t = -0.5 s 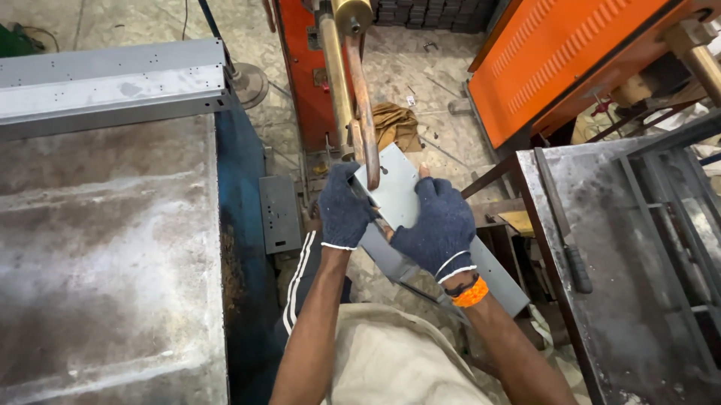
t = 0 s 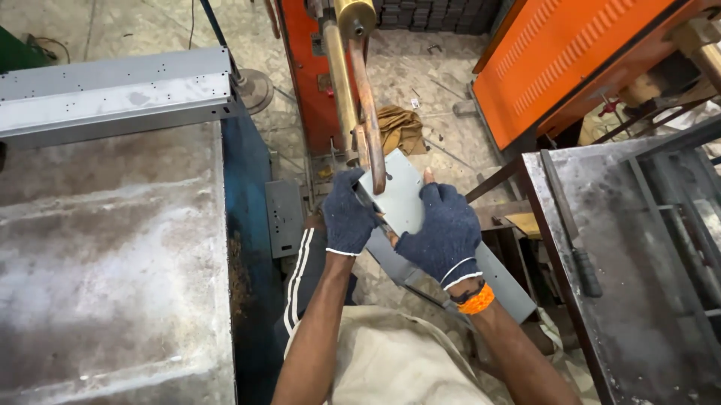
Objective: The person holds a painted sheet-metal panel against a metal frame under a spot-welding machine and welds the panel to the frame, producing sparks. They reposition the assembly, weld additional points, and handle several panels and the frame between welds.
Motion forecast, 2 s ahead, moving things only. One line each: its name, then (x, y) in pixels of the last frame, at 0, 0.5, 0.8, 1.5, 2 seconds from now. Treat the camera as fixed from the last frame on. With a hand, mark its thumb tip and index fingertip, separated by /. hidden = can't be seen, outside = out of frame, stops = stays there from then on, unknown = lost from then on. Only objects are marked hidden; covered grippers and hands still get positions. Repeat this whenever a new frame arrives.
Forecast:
grey sheet-metal panel and frame assembly: (406, 211) (400, 206) (399, 208) (415, 206) (428, 202)
left hand: (384, 206)/(360, 174) (372, 189)/(357, 167) (377, 191)/(356, 163) (391, 206)/(364, 172) (405, 211)/(368, 189)
right hand: (391, 230)/(430, 172) (384, 221)/(430, 163) (382, 218)/(429, 154) (402, 219)/(433, 146) (421, 222)/(430, 147)

